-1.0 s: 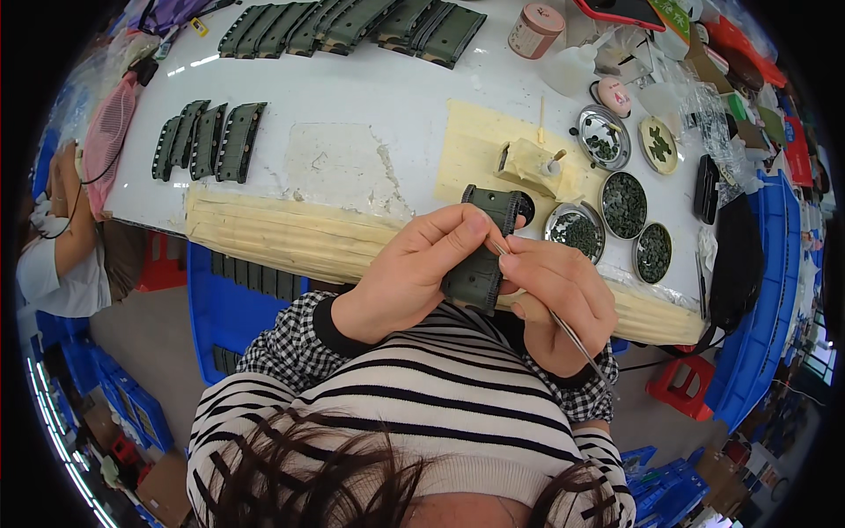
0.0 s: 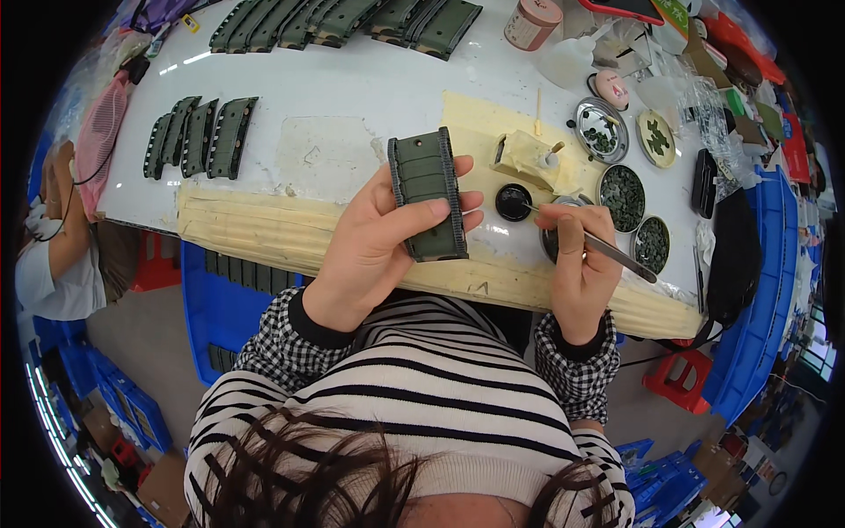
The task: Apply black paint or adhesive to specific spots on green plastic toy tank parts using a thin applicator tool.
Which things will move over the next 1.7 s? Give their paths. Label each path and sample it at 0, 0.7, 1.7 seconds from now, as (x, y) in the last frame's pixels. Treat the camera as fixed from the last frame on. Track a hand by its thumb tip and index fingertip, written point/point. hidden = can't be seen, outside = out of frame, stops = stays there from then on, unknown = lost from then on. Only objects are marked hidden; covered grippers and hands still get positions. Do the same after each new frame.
green plastic toy tank part: (428, 195) (411, 204) (426, 208)
metal tweezers: (598, 244) (595, 243) (588, 280)
left hand: (440, 202)/(441, 143) (412, 188)/(422, 158) (427, 188)/(437, 160)
right hand: (558, 217)/(546, 209) (553, 220)/(541, 214) (541, 260)/(519, 241)

